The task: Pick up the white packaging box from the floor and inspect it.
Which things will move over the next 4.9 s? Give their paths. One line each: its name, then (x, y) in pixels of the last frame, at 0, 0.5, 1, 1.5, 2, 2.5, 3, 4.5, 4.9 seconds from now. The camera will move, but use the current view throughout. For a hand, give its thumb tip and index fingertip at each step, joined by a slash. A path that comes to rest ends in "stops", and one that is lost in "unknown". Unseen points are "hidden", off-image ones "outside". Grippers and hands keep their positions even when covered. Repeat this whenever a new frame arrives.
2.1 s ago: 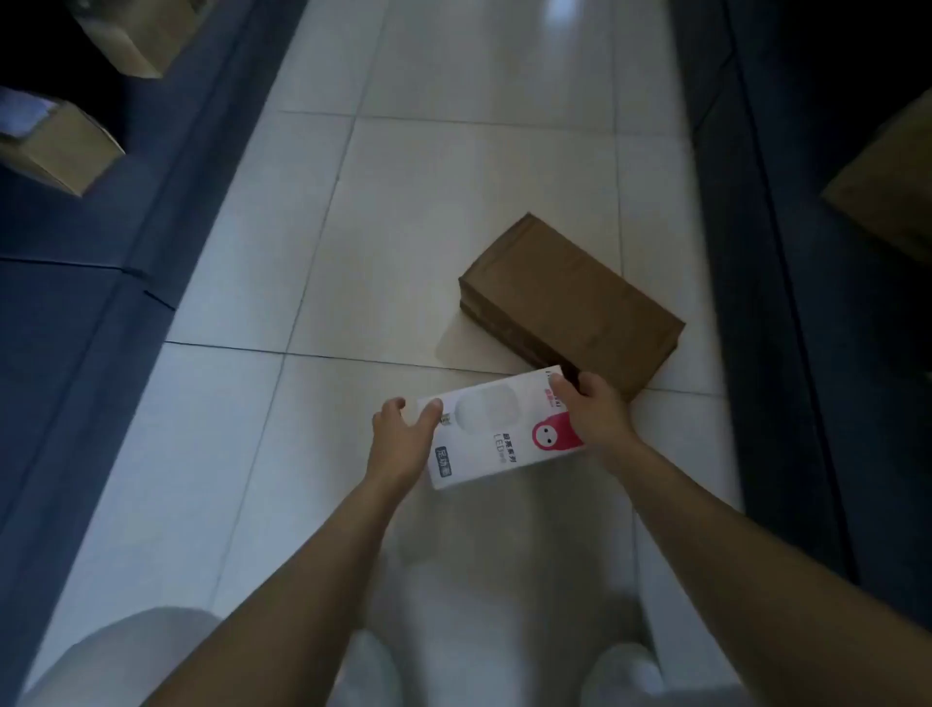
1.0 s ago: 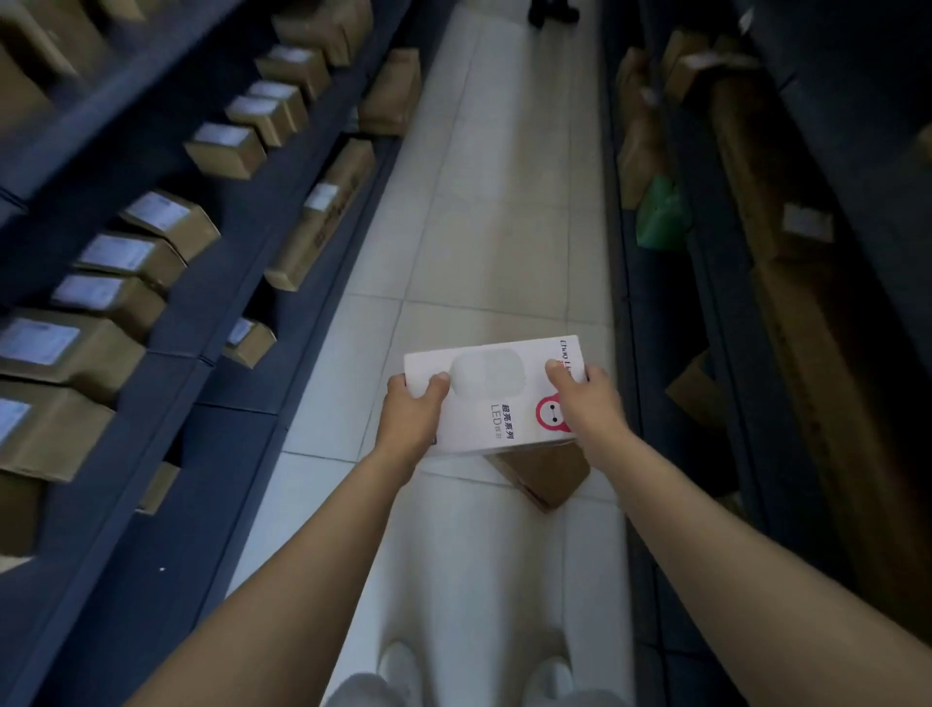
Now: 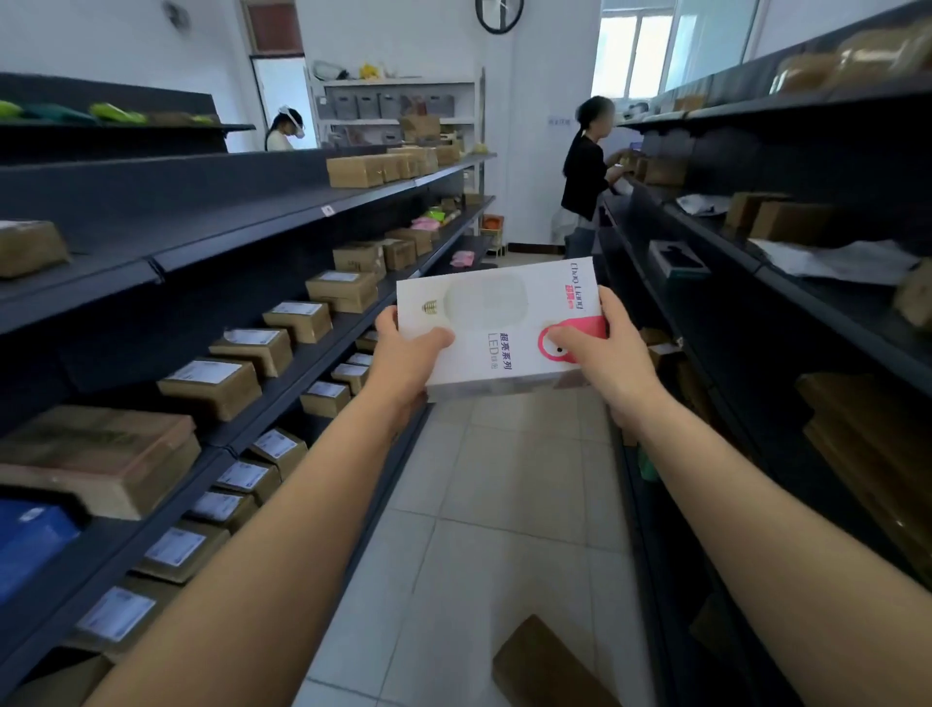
white LED bulb packaging box: (502, 328) (480, 302) (476, 313) (453, 323) (464, 289) (464, 300) (469, 311) (484, 320) (455, 321)
left hand: (443, 332)/(407, 306) (441, 321)/(387, 275) (418, 304)/(381, 262) (416, 305)/(341, 262) (445, 302)/(416, 259) (419, 293)/(395, 310) (440, 322)/(418, 321) (431, 308)/(466, 339) (442, 318)/(415, 338)
right hand: (551, 331)/(572, 290) (517, 327)/(552, 271) (535, 312)/(572, 296) (512, 334)/(517, 352) (490, 326)/(490, 336) (496, 317)/(488, 334) (463, 319)/(516, 303) (458, 319)/(539, 270) (454, 307)/(518, 286)

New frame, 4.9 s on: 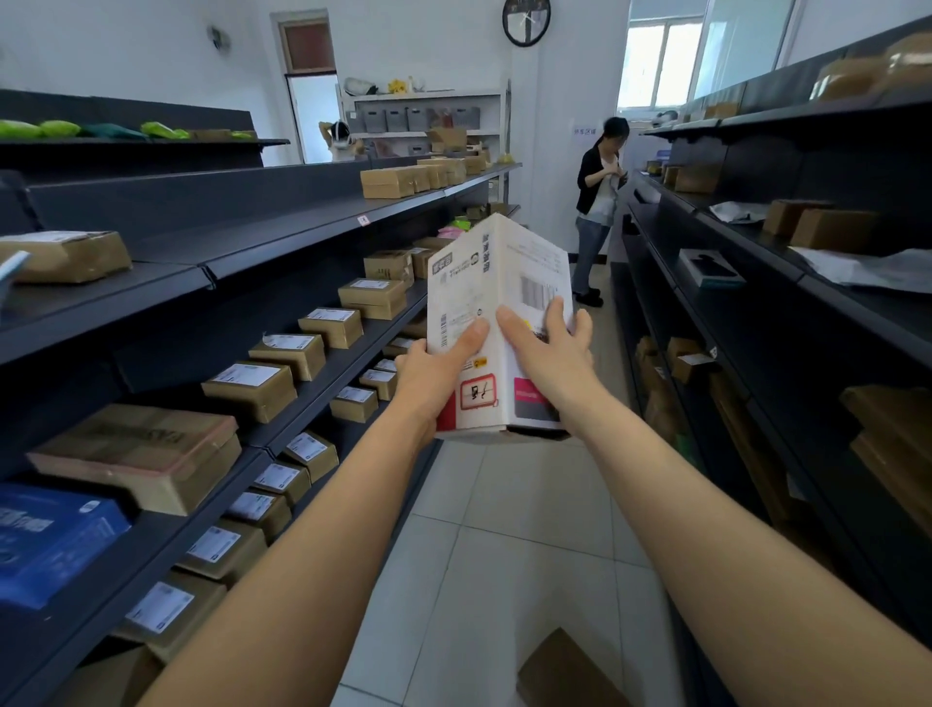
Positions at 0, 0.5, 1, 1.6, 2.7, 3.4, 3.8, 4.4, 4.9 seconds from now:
white LED bulb packaging box: (498, 327) (468, 363) (396, 348) (414, 284) (397, 169) (330, 131) (299, 139) (289, 196) (291, 209)
left hand: (488, 323)/(457, 343) (454, 336)/(415, 338) (346, 320)/(333, 312) (385, 265)/(368, 256) (368, 179)/(358, 165) (362, 152)/(346, 140) (349, 146)/(335, 137) (328, 152)/(313, 161) (330, 149)/(301, 148)
right hand: (499, 312)/(560, 292) (495, 312)/(470, 338) (412, 303)/(385, 320) (443, 267)/(419, 274) (421, 176)/(410, 173) (396, 142)/(379, 140) (372, 140)/(361, 145) (345, 141)/(336, 159) (348, 145)/(337, 157)

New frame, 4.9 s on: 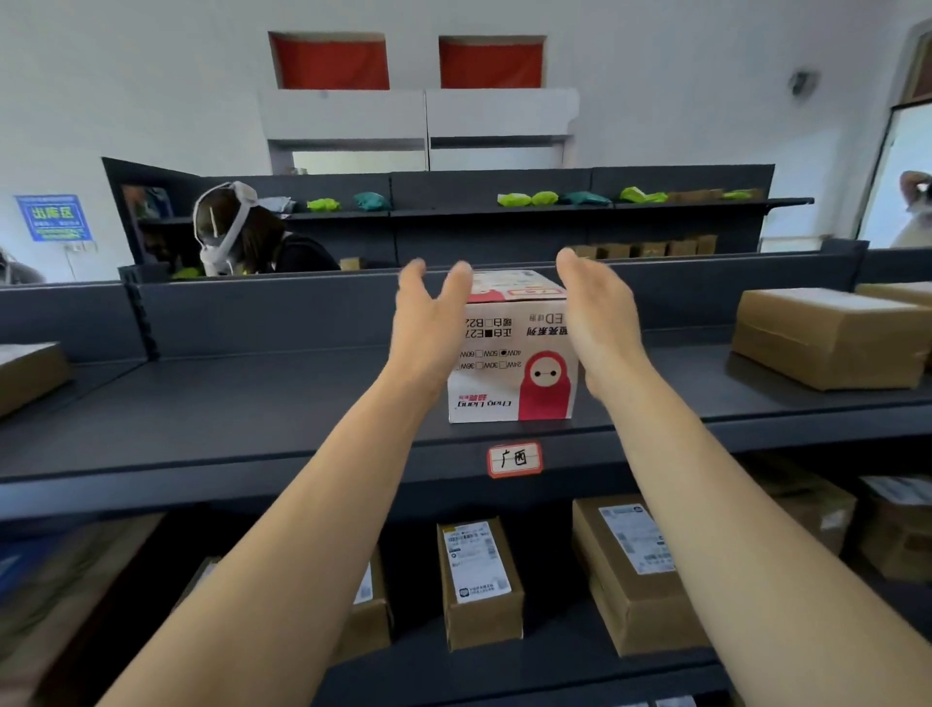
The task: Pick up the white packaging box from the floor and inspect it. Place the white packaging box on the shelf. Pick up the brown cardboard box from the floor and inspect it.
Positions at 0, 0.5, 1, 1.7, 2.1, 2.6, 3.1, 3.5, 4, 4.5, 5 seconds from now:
left hand: (465, 265)/(426, 257) (426, 271)/(442, 240) (178, 492)/(264, 425) unknown
right hand: (564, 252)/(552, 277) (558, 295)/(595, 254) outside/(380, 681) unknown

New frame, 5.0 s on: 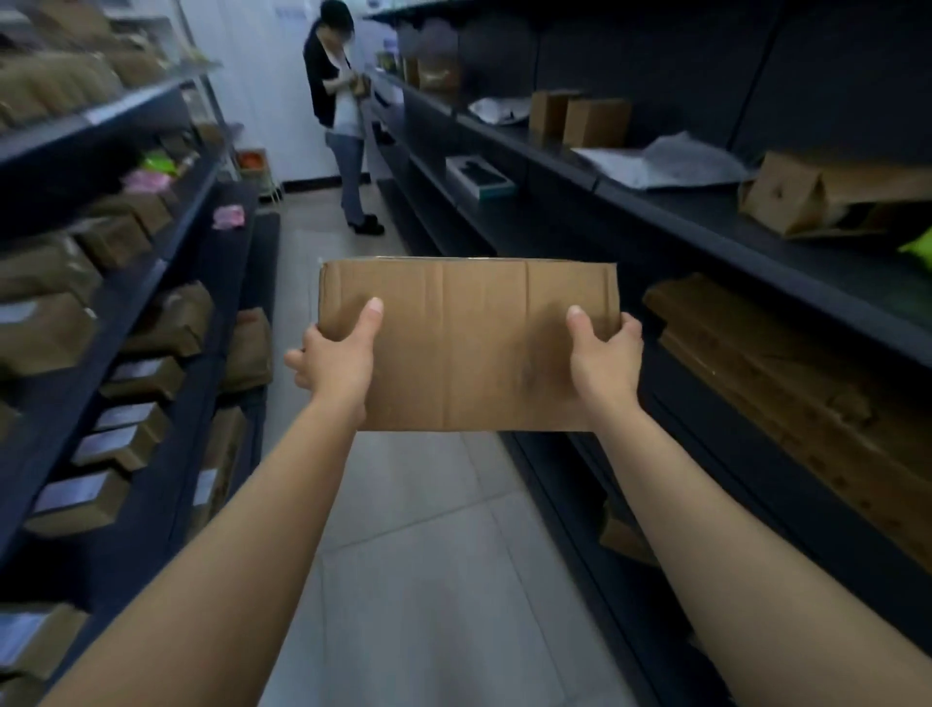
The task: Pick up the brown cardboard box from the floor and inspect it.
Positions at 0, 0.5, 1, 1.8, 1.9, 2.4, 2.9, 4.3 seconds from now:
brown cardboard box: (469, 344) (444, 293) (433, 306) (419, 289) (420, 288) (408, 313) (408, 291) (409, 229)
left hand: (373, 297)/(317, 322) (263, 211)/(238, 279) (243, 265)/(261, 269) (246, 304)/(218, 243) (248, 302)/(215, 229) (274, 242)/(218, 271) (261, 267)/(218, 258) (277, 263)/(249, 299)
right hand: (578, 303)/(627, 308) (636, 201)/(644, 261) (603, 244)/(609, 265) (592, 236)/(586, 264) (598, 229)/(584, 250) (582, 269)/(569, 273) (576, 274)/(576, 271) (600, 194)/(630, 197)

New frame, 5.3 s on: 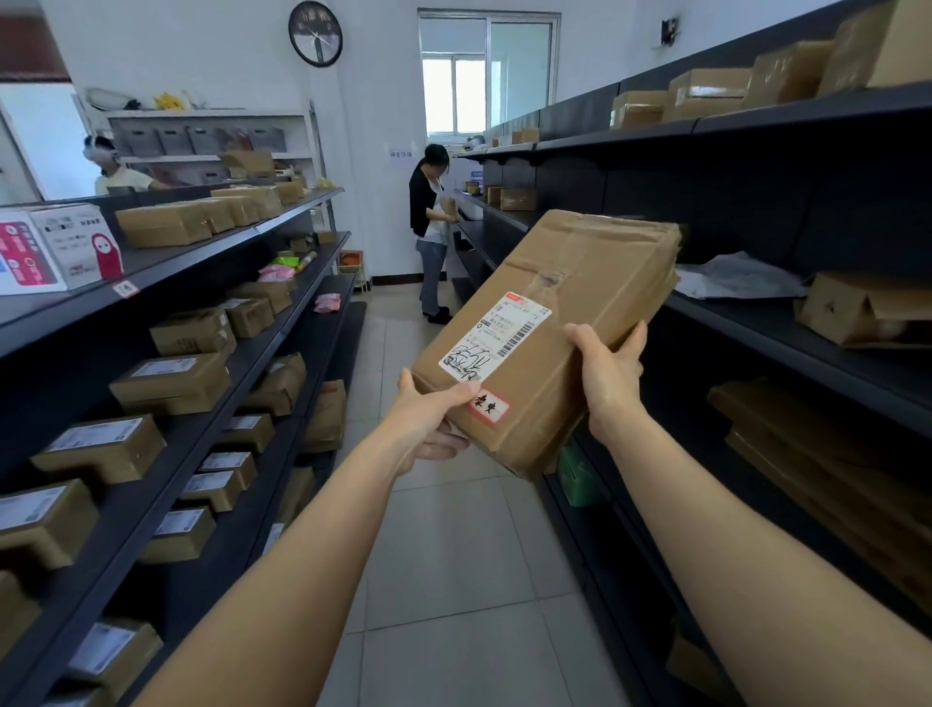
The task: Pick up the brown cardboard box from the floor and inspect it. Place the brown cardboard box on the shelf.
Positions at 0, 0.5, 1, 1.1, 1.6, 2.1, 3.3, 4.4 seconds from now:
brown cardboard box: (548, 340) (510, 359) (483, 375) (480, 381) (465, 363) (484, 282) (561, 312) (617, 335)
left hand: (483, 383)/(431, 372) (460, 377)/(424, 383) (452, 359)/(428, 382) (447, 359)/(428, 384) (437, 350)/(413, 364) (464, 310)/(438, 307) (547, 305)/(534, 307) (611, 322)/(610, 320)
right hand: (569, 327)/(639, 316) (557, 334)/(590, 331) (544, 347)/(533, 351) (535, 349)/(526, 354) (518, 350)/(531, 341) (531, 308)/(534, 290) (590, 316)/(597, 314) (643, 339)/(654, 339)

